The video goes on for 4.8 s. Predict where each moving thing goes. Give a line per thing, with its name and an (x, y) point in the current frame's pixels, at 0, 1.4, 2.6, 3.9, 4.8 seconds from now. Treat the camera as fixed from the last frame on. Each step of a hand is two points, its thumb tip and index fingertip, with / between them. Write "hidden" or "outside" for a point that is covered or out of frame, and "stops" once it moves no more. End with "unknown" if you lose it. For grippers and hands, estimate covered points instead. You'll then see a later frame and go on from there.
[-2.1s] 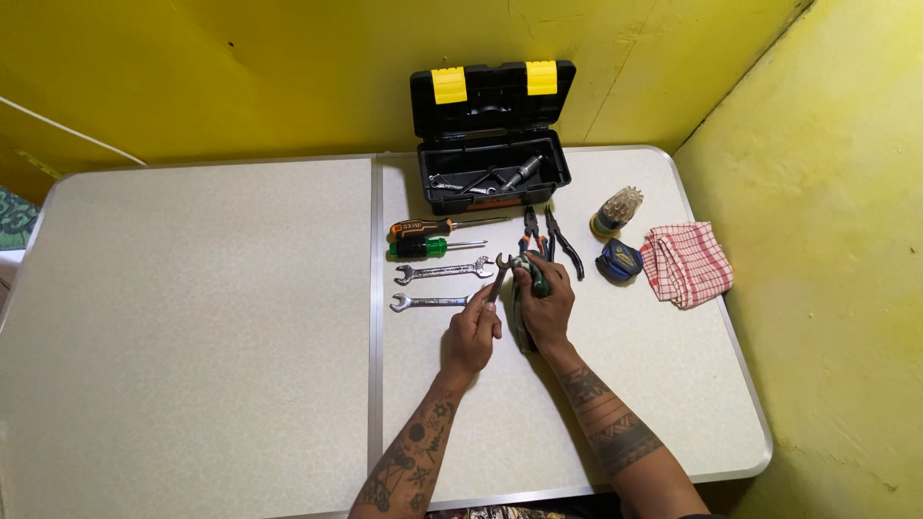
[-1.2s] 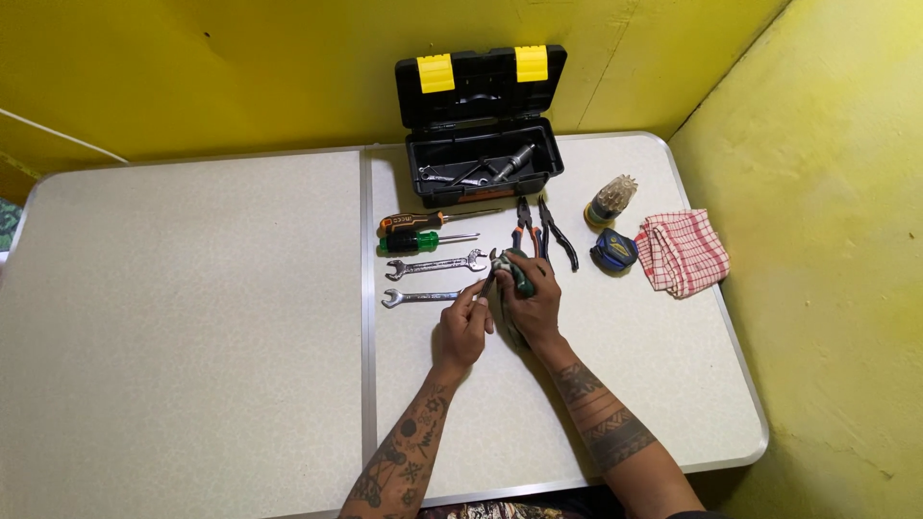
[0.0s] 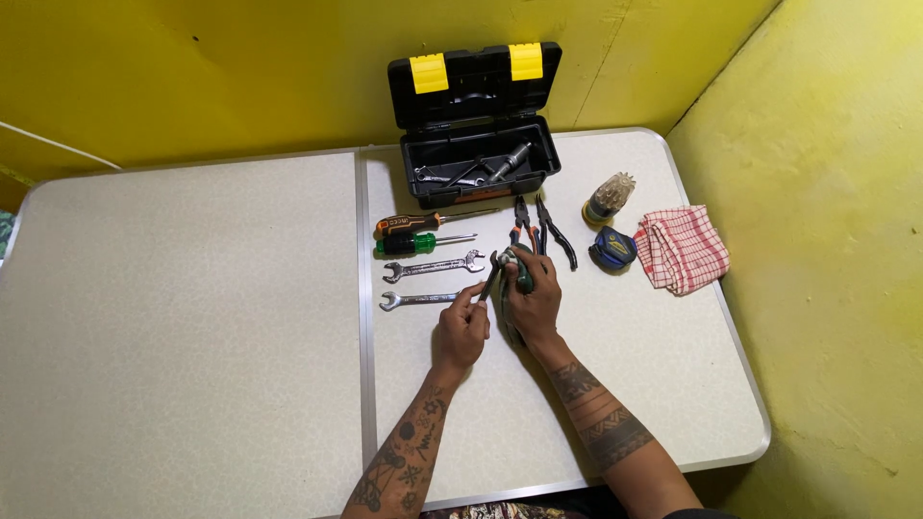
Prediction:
green and white cloth: (521, 274) (513, 274) (506, 287) (509, 282) (522, 271)
right hand: (511, 263)/(512, 247) (499, 273)/(507, 242) (491, 281)/(491, 264) (493, 275)/(497, 257) (510, 266)/(517, 248)

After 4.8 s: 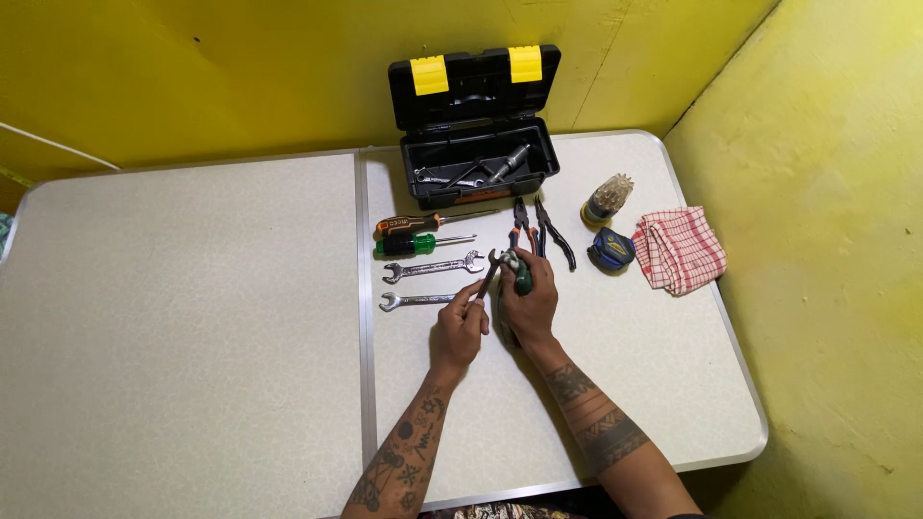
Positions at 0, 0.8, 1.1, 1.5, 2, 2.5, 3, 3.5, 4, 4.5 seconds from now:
green and white cloth: (519, 272) (507, 276) (502, 283) (510, 276) (508, 277) (507, 278) (504, 283) (502, 282) (509, 276) (512, 272)
right hand: (507, 267)/(514, 249) (491, 272)/(502, 254) (485, 279)/(495, 259) (493, 272)/(505, 253) (491, 274)/(503, 254) (493, 276)/(499, 254) (487, 280)/(494, 257) (489, 281)/(495, 258) (494, 273)/(504, 252) (498, 270)/(509, 252)

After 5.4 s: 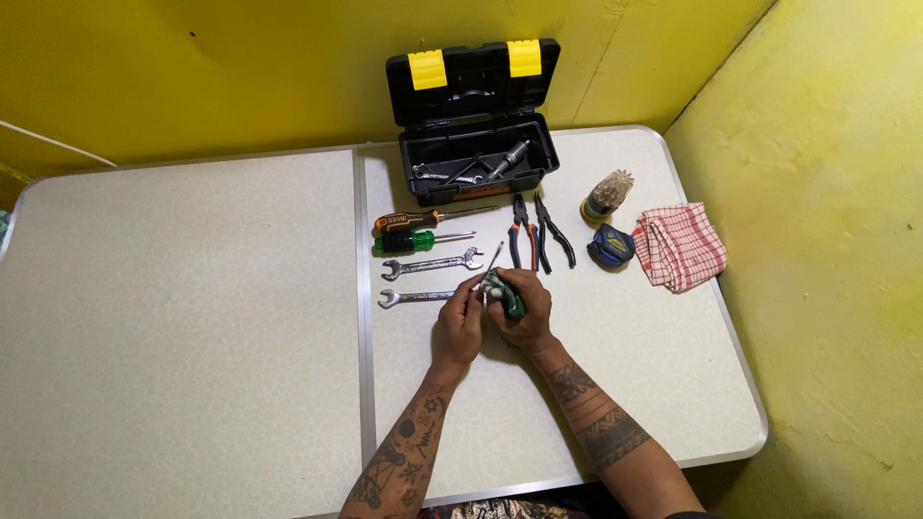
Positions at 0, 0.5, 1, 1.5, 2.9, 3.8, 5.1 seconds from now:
green and white cloth: (506, 294) (509, 287) (509, 284) (512, 279) (515, 287) (513, 276) (522, 268)
left hand: (473, 294)/(485, 272) (478, 295)/(492, 288) (478, 297)/(491, 293) (476, 295)/(489, 286) (476, 294)/(494, 290) (479, 294)/(494, 283) (472, 289)/(486, 277)
right hand: (492, 296)/(498, 271) (496, 287)/(503, 260) (495, 285)/(501, 258) (501, 279)/(506, 254) (501, 289)/(507, 262) (502, 279)/(508, 252) (514, 269)/(520, 250)

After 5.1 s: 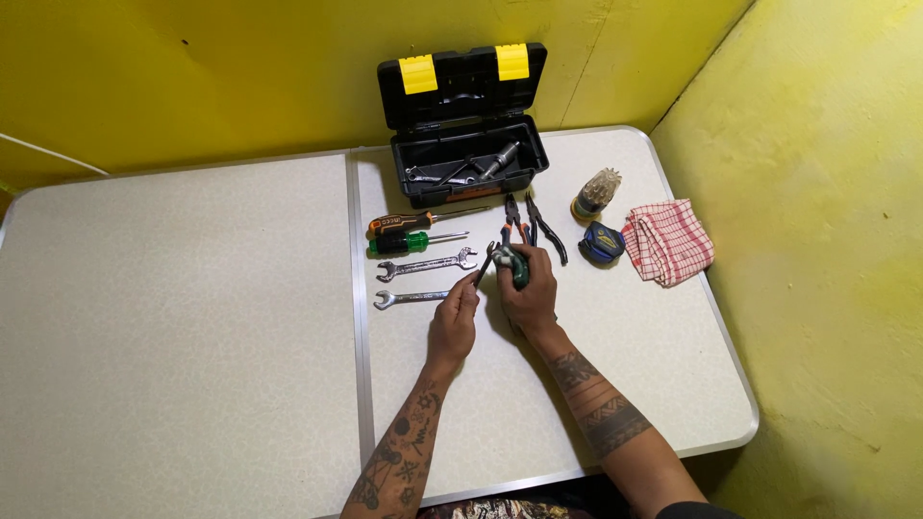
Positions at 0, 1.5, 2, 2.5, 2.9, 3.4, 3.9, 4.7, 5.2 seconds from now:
green and white cloth: (515, 265) (505, 272) (504, 262) (504, 263) (495, 274) (498, 275) (505, 266) (498, 277) (498, 277)
left hand: (466, 287)/(479, 275) (458, 288)/(470, 277) (454, 289)/(474, 297) (459, 292)/(474, 293) (459, 288)/(474, 296) (462, 290)/(477, 300) (470, 289)/(483, 301) (456, 284)/(473, 311) (463, 287)/(478, 291)
right hand: (507, 267)/(512, 247) (495, 270)/(502, 254) (490, 258)/(499, 243) (491, 261)/(501, 243) (481, 275)/(490, 256) (483, 273)/(493, 253) (493, 265)/(503, 248) (483, 275)/(494, 257) (478, 281)/(493, 255)

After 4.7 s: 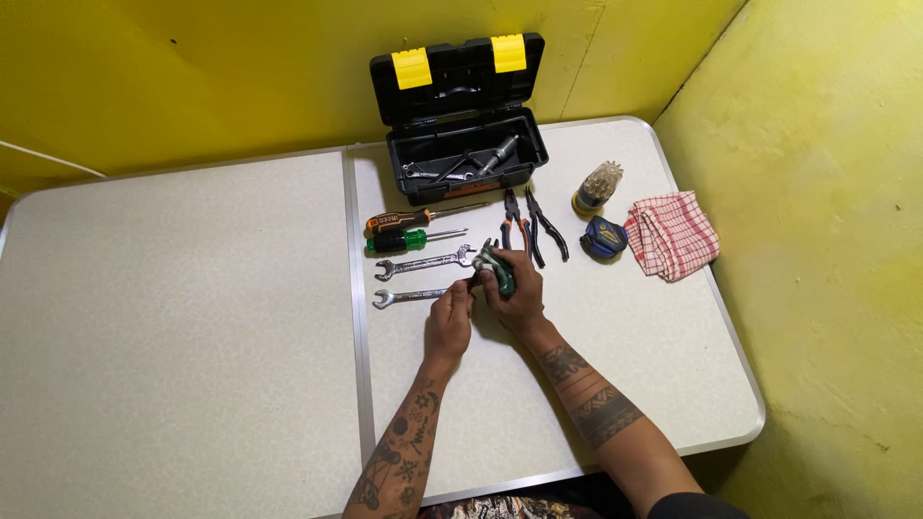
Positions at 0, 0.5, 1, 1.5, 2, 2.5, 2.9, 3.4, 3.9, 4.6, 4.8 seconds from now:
green and white cloth: (499, 272) (498, 273) (495, 280) (522, 264) (511, 264) (511, 260) (500, 265) (501, 269) (496, 270) (501, 262) (504, 256)
left hand: (456, 280)/(474, 307) (463, 283)/(479, 287) (460, 285)/(475, 290) (468, 287)/(479, 289) (479, 290)/(488, 293) (471, 287)/(484, 297) (469, 286)/(484, 292) stops
right hand: (483, 271)/(495, 252) (479, 276)/(494, 250) (481, 283)/(491, 259) (509, 265)/(521, 242) (498, 267)/(507, 246) (494, 262)/(509, 243) (486, 267)/(497, 247) (484, 270)/(494, 249) (484, 274)/(490, 255) (488, 264)/(494, 245) (495, 257)/(501, 240)

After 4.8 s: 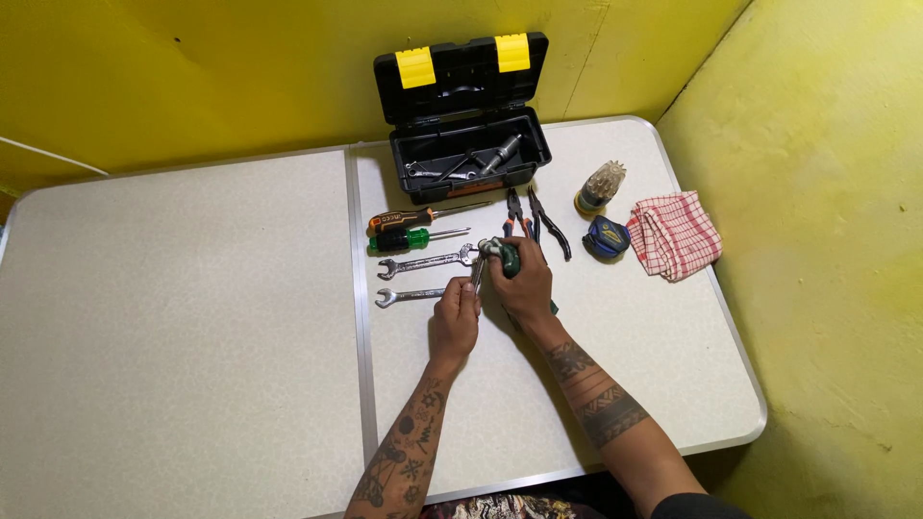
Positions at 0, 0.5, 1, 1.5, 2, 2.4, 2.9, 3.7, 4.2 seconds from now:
green and white cloth: (505, 257) (501, 259) (498, 265) (494, 273) (497, 271) (499, 266) (498, 268) (516, 253) (502, 260)
right hand: (496, 257)/(502, 241) (491, 262)/(497, 244) (486, 267)/(491, 249) (481, 278)/(486, 257) (483, 274)/(487, 252) (487, 268)/(492, 249) (486, 270)/(490, 249) (507, 253)/(515, 238) (490, 260)/(497, 243)

